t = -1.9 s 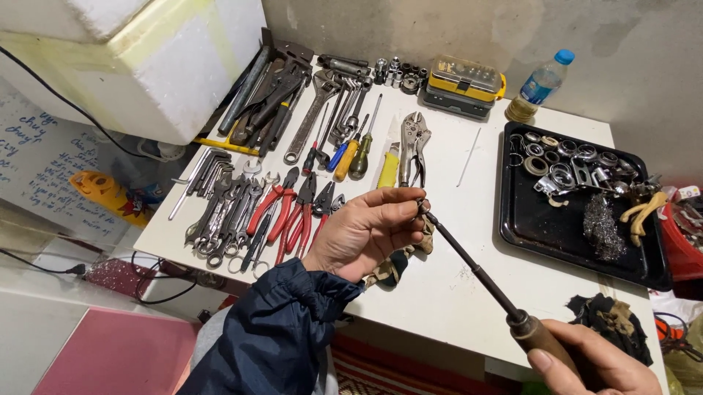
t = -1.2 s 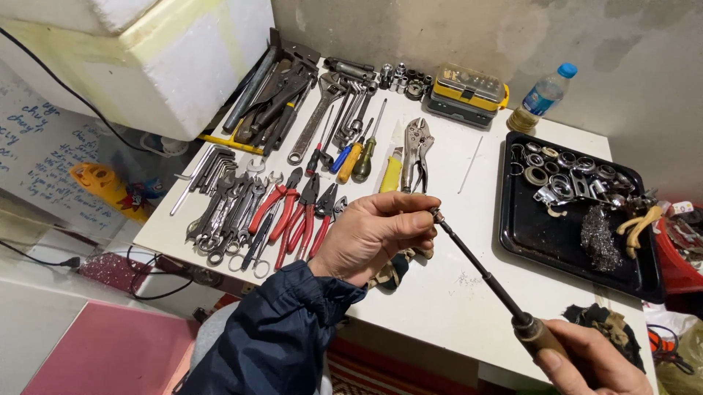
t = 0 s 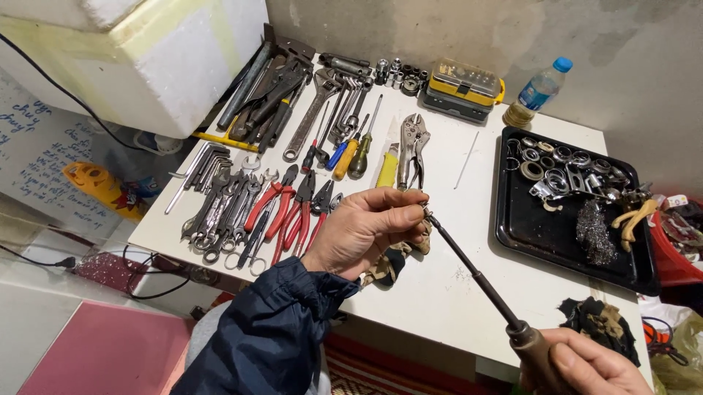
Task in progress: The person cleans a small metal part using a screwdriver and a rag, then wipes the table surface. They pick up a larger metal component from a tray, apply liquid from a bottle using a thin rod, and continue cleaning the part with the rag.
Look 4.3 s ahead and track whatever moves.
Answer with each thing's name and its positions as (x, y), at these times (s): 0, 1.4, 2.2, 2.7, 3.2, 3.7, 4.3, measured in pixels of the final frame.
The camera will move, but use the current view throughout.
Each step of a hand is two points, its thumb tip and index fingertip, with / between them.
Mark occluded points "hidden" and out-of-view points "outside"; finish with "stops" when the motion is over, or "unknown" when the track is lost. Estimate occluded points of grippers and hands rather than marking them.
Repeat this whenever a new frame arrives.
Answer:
wooden-handled screwdriver: (511, 319) (506, 305) (487, 249) (450, 203) (437, 200) stops
left hand: (410, 211)/(421, 198) (419, 204)/(433, 189) (421, 205)/(429, 208) (470, 218)/(464, 213) (473, 234)/(469, 229) (446, 231)/(444, 230) (449, 237)/(440, 235)
right hand: (559, 353)/(527, 341) (545, 343)/(523, 318) (493, 266)/(495, 262) (433, 230)/(439, 225) (451, 286)/(460, 262) (596, 330)/(611, 311) (647, 275)/(671, 277)

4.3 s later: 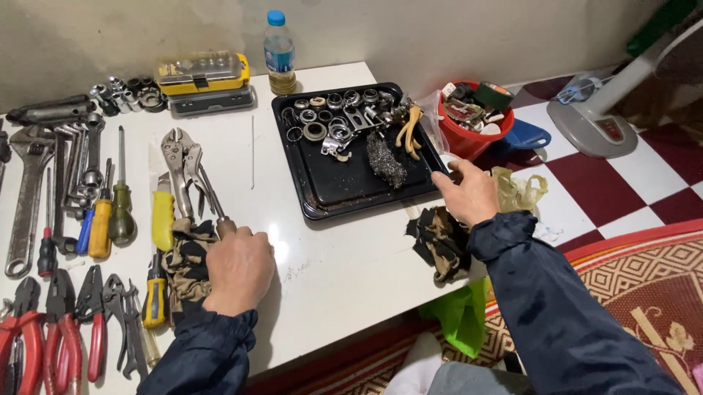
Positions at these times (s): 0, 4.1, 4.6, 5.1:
left hand: (267, 246)/(259, 249) (264, 286)/(248, 285) (200, 267)/(212, 251) (88, 237)/(112, 226)

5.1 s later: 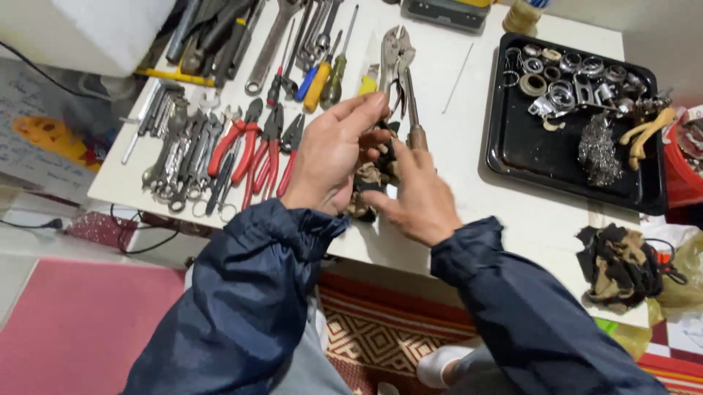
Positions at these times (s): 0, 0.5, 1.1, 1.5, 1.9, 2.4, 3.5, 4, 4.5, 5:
black and tan rag: (373, 176) (410, 120) (454, 151) (451, 137) (531, 113) (676, 101) (546, 203) (526, 193) (507, 204) (475, 190)
left hand: (382, 95)/(380, 97) (362, 85)/(377, 104) (430, 104)/(442, 148) (426, 116)/(433, 115) (422, 102)/(426, 122) (444, 195)/(438, 173) (498, 164)/(484, 168) (501, 164)/(491, 175) (469, 162)/(468, 165) (434, 173)/(433, 178)
right hand: (363, 193)/(393, 140) (427, 138)/(432, 114) (450, 125)/(447, 129) (439, 140)/(450, 113) (526, 124)/(553, 70) outside (531, 229)/(547, 191) (507, 219)/(522, 189) (508, 219)/(521, 194) (484, 199)/(490, 172)

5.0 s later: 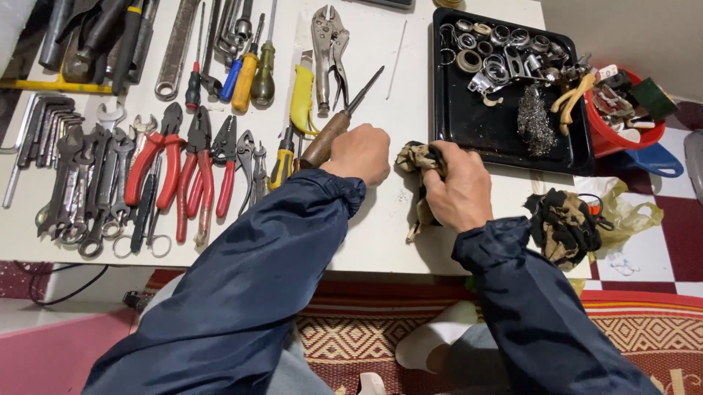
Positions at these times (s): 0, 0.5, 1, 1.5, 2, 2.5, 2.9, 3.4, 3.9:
black and tan rag: (418, 173) (453, 186) (418, 197) (392, 183) (455, 166) (439, 200) (405, 184) (393, 192) (495, 121)
left hand: (375, 154)/(374, 159) (365, 150)/(364, 157) (361, 158)/(363, 165) (357, 157)/(354, 158) (441, 158)/(439, 164) (416, 165)/(411, 163) (411, 162)/(408, 159) (403, 160)/(403, 157) (413, 163)/(411, 155)
right hand: (427, 175)/(429, 146) (454, 185)/(460, 157) (429, 196)/(435, 173) (394, 184)/(393, 159) (466, 163)/(476, 125) (448, 189)/(464, 165) (377, 207)/(369, 196) (384, 218)/(376, 204) (488, 123)/(502, 93)

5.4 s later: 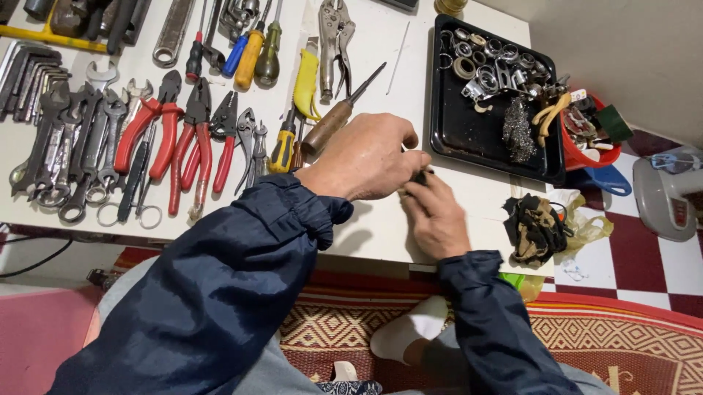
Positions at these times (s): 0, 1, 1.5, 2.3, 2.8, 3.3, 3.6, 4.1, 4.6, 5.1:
black and tan rag: (421, 178) (422, 182) (405, 207) (413, 201) (418, 198) (456, 204) (422, 206) (415, 203) (423, 237) (407, 229)
left hand: (417, 162)/(409, 151) (415, 164)/(407, 150) (420, 165)/(409, 151) (428, 150)/(417, 143) (438, 162)/(427, 153) (373, 282)/(395, 289) (363, 239)/(376, 233) (362, 234)/(380, 229) (357, 232)/(373, 227) (359, 239)/(374, 229)
right hand: (403, 199)/(404, 187) (410, 198)/(408, 185) (400, 219)/(397, 210) (416, 177)/(416, 158) (413, 215)/(405, 199) (451, 219)/(452, 197) (422, 219)/(423, 197) (406, 219)/(407, 201) (413, 240)/(432, 219) (399, 230)/(412, 212)

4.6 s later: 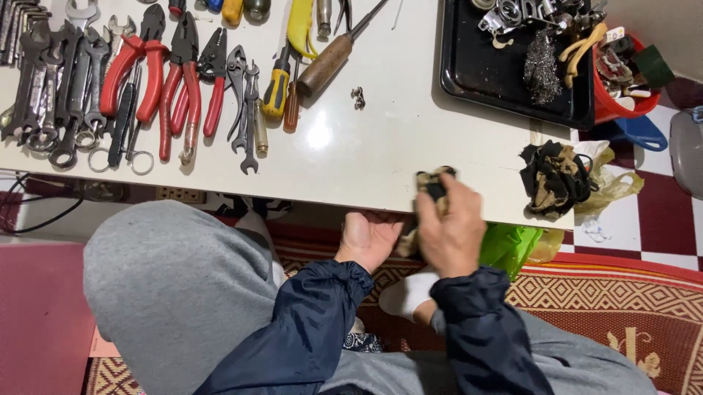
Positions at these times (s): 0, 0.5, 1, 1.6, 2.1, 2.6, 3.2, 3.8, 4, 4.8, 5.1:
black and tan rag: (429, 194) (413, 186) (403, 198) (356, 199) (424, 131) (357, 157) (384, 158) (328, 133) (300, 136) (267, 179) (249, 151)
left hand: (363, 192)/(380, 188) (364, 199)/(380, 189) (351, 193)/(368, 185) (342, 194)/(356, 187) (337, 203)/(354, 192) (332, 202)/(347, 190) (322, 195)/(337, 186) (314, 196)/(333, 183) (311, 200)/(324, 186) (283, 191)/(291, 179) (278, 191)/(289, 185)
right hand: (419, 197)/(440, 176) (404, 186)/(418, 168) (400, 198)/(410, 179) (360, 218)/(350, 200) (423, 123)/(431, 96) (354, 175)/(347, 163) (387, 165)/(388, 146) (337, 145)/(324, 127) (308, 151)/(289, 141) (279, 192)/(264, 177) (257, 161)/(242, 152)

